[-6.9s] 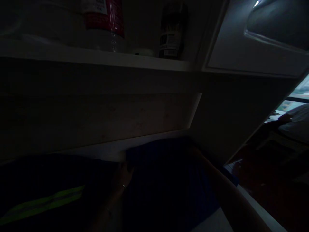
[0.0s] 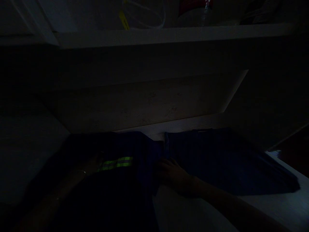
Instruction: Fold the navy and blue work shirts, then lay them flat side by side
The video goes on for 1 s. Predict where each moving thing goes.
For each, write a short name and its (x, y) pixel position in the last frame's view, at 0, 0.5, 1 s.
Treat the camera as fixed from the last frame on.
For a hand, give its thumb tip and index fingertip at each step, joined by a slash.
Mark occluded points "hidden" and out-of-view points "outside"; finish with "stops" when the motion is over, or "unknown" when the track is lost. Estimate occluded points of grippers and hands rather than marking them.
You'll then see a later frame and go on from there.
navy work shirt with wide reflective stripe: (104, 187) outside outside
left hand: (105, 159)/(103, 157) outside outside/(173, 231)
right hand: (164, 185)/(155, 175) (183, 166)/(170, 159) (225, 211)/(214, 191)

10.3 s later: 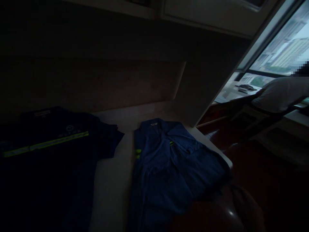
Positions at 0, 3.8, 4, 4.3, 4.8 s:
left hand: (156, 207)/(156, 204) outside/(19, 231) outside outside outside

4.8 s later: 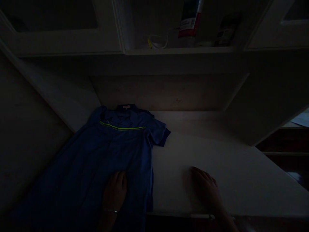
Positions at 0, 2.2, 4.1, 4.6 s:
blue work shirt with thin green stripe: (106, 164) (149, 156) (177, 158) hidden
left hand: (124, 176)/(125, 173) (210, 194)/(217, 192) (152, 125)/(150, 123) unknown
right hand: (198, 179)/(191, 171) (193, 109)/(191, 109) unknown

